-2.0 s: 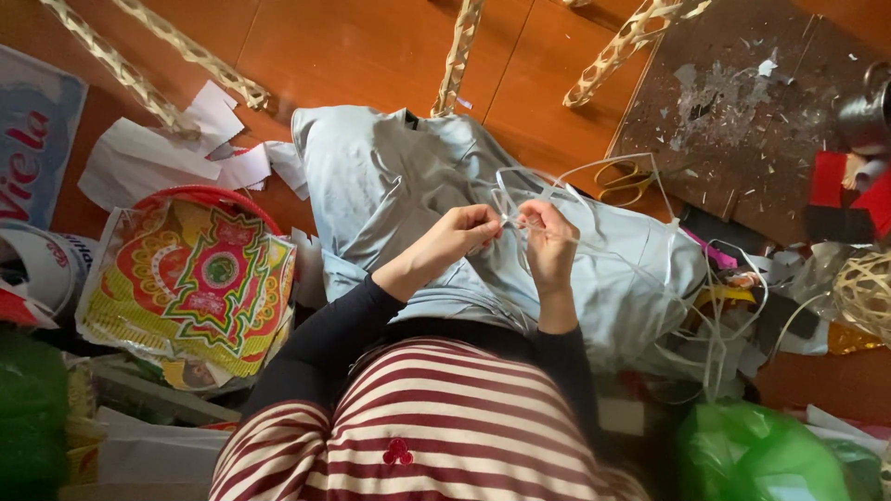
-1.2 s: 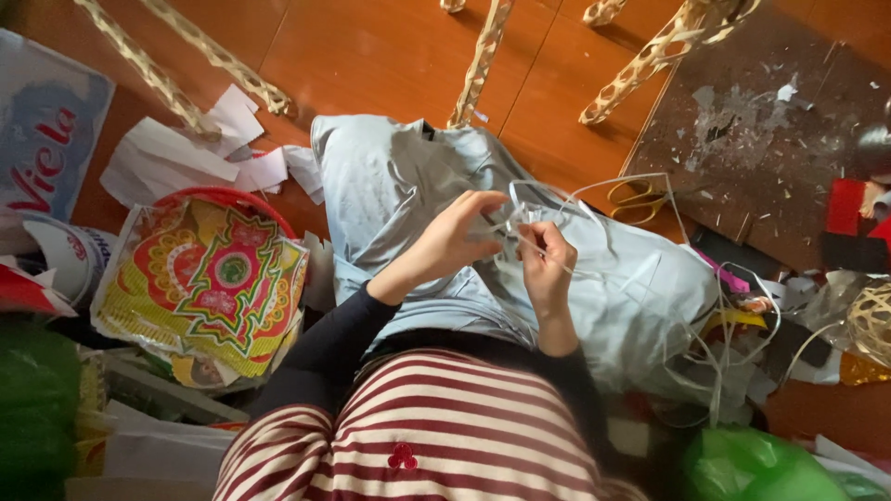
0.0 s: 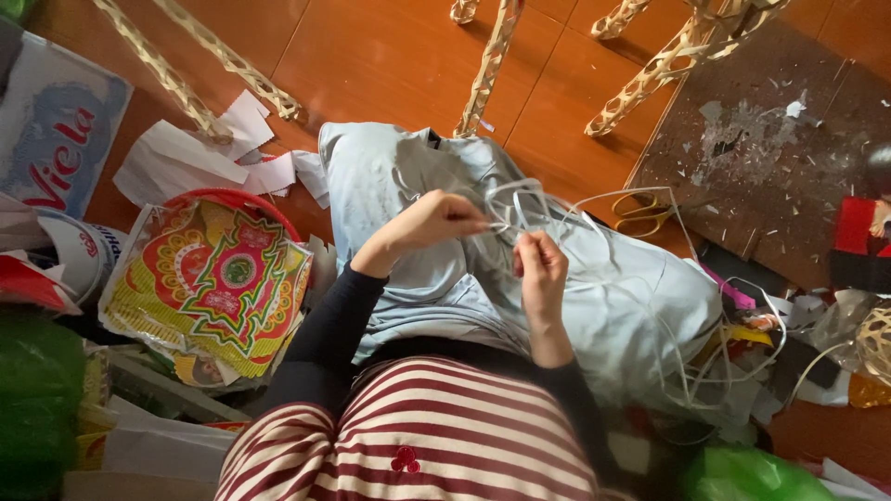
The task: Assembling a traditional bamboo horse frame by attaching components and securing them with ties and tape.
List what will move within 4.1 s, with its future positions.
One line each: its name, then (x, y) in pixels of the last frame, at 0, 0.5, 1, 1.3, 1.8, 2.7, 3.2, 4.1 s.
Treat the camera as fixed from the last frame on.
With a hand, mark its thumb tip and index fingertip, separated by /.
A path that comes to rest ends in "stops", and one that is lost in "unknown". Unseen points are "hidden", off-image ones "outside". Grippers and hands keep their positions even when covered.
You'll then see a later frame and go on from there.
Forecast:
long white plastic tie strip: (512, 223) (503, 223) (491, 226) (480, 227) (516, 236) (598, 264) (535, 231) (610, 288)
left hand: (483, 226)/(485, 226) (463, 192)/(465, 217) (478, 172)/(478, 185) (448, 130)/(449, 143) (466, 177)/(468, 176) (470, 182)/(472, 191) (470, 180)/(475, 188) (476, 183)/(483, 193)
right hand: (523, 237)/(517, 256) (516, 234)/(513, 249) (491, 241)/(493, 260) (486, 268)/(489, 280) (509, 251)/(504, 258) (773, 373)/(776, 367) (564, 275)/(577, 245) (831, 383)/outside

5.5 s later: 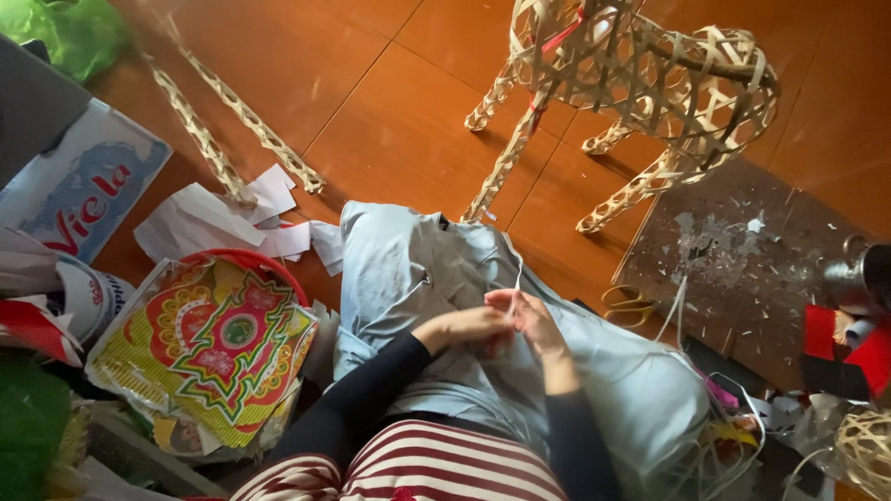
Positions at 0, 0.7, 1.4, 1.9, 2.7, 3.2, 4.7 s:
long white plastic tie strip: (515, 295) (592, 285) (572, 280) (528, 295) (510, 293) stops
left hand: (512, 319)/(507, 339) (504, 361)/(498, 365) (512, 346)/(511, 344) (520, 277)/(515, 284) (510, 266)/(505, 268) (509, 290)/(511, 289) (513, 293)/(510, 287)
right hand: (520, 290)/(494, 299) (589, 278)/(573, 283) (577, 278)/(565, 279) (529, 288)/(520, 287) (526, 296)/(516, 296) (518, 296)/(513, 287) (521, 300)/(513, 295)

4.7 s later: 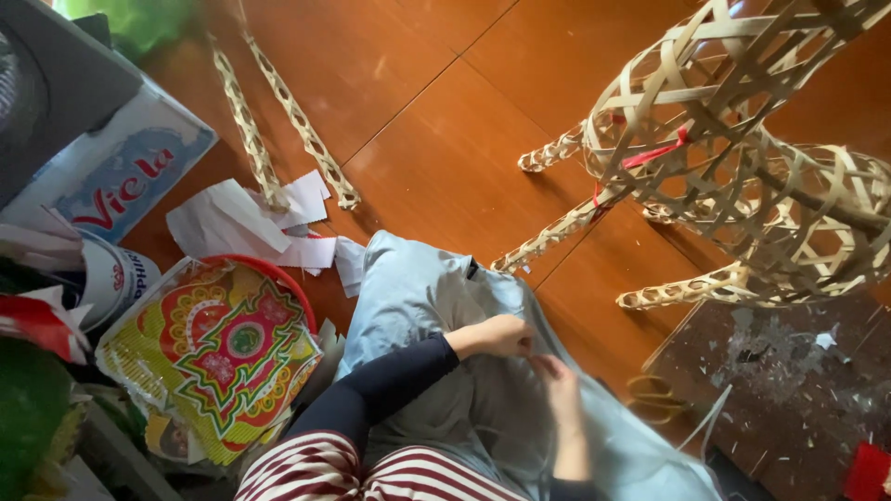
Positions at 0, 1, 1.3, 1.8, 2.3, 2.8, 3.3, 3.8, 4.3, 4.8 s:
long white plastic tie strip: (532, 358) (533, 357) (560, 349) (692, 413) (599, 317) (608, 298) (620, 308) (669, 337) (747, 147) (676, 279)
left hand: (529, 354)/(526, 346) (529, 349)/(524, 342) (526, 327)/(528, 321) (420, 223)/(421, 214) (533, 284)/(535, 271) (574, 260)/(572, 253) (577, 238)/(574, 231) (637, 167)/(663, 132) (706, 101)/(725, 85) (704, 90)/(743, 58)
right hand: (536, 364)/(529, 356) (539, 363)/(533, 357) (581, 362)/(575, 361) (753, 426)/(741, 422) (621, 331)/(618, 321) (605, 279)/(608, 273) (621, 268)/(623, 262) (732, 212)/(728, 222) (769, 132)/(756, 149) (725, 127)/(735, 85)

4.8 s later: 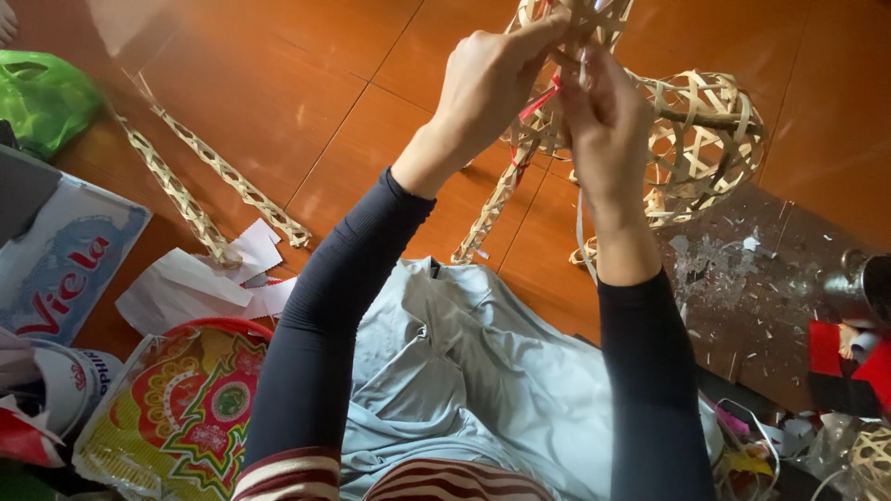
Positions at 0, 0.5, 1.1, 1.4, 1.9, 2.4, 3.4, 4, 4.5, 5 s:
long white plastic tie strip: (581, 223) (581, 243) (601, 66) (575, 234) (565, 244) (576, 247) (581, 240) (600, 239) (629, 160) (659, 214)
left hand: (548, 48)/(566, 11) (546, 44)/(538, 44) (586, 55)/(599, 23) (588, 64)/(591, 45) (577, 67)/(580, 58) (588, 51)/(590, 18) (608, 71)/(606, 57) (607, 38)/(591, 39) (596, 81)/(600, 38) (595, 67)/(606, 31)
right hand: (570, 76)/(567, 37) (572, 98)/(574, 53) (590, 75)/(596, 82) (603, 56)/(602, 47) (567, 76)/(580, 80) (605, 46)/(595, 39) (645, 48)/(628, 69) (582, 53)/(615, 46) (613, 74)/(595, 104) (599, 68)/(608, 64)

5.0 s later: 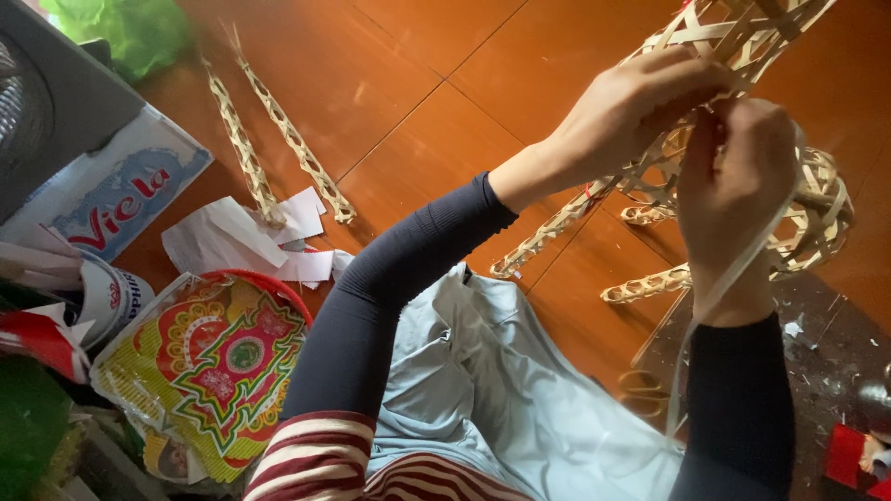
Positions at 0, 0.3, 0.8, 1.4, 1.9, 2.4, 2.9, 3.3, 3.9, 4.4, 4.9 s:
long white plastic tie strip: (731, 271) (730, 266) (727, 270) (758, 303) (720, 286) (615, 282) stops
yellow-handled scissors: (651, 394) (651, 394) (651, 394) (651, 394) (651, 394) (651, 394) (651, 394) (653, 385) (661, 393) (691, 397) (690, 403)
left hand: (703, 114)/(726, 82) (700, 96)/(718, 43) (677, 71)/(689, 35) (680, 113)/(687, 80) (680, 106)/(686, 88) (615, 149)/(614, 133) (444, 234)/(439, 235) (446, 231)/(441, 232) (443, 230)/(439, 233) (445, 228)/(441, 229) (551, 140)/(552, 137)
right hand: (708, 115)/(717, 114) (705, 116)/(709, 112) (699, 109)/(688, 117) (717, 93)/(708, 101) (687, 130)/(710, 100) (554, 340)/(557, 319) (655, 398)/(658, 407) (635, 388)/(636, 399) (643, 388)/(645, 398) (684, 387)/(690, 383) (684, 391)/(685, 386)

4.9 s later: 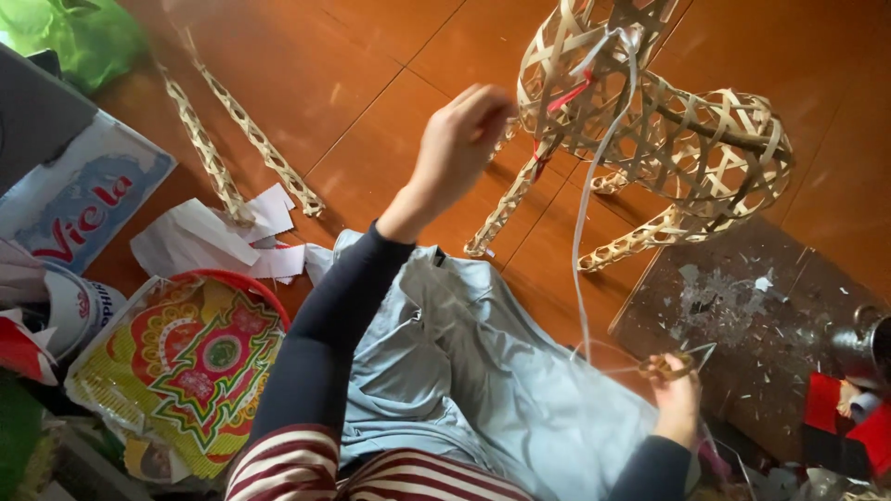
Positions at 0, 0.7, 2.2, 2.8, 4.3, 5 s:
woven bamboo horse frame: (647, 118) (647, 118) (647, 118) (647, 118) (630, 139) (613, 176)
long white plastic tie strip: (576, 271) (548, 274) (533, 319) (584, 362) (589, 350) (620, 370)
yellow-handled scissors: (671, 366) (689, 355) (667, 337) (664, 360) stops
left hand: (508, 113)/(508, 109) (590, 49)/(575, 40) (477, 237)/(470, 240) (522, 299)/(519, 299) (466, 221)/(464, 219) (470, 215)/(482, 193)
right hand: (669, 355)/(670, 350) (680, 348)/(685, 335) (662, 325)/(684, 318) (540, 316)/(539, 294) (587, 231)/(591, 222) (578, 240)/(577, 236)

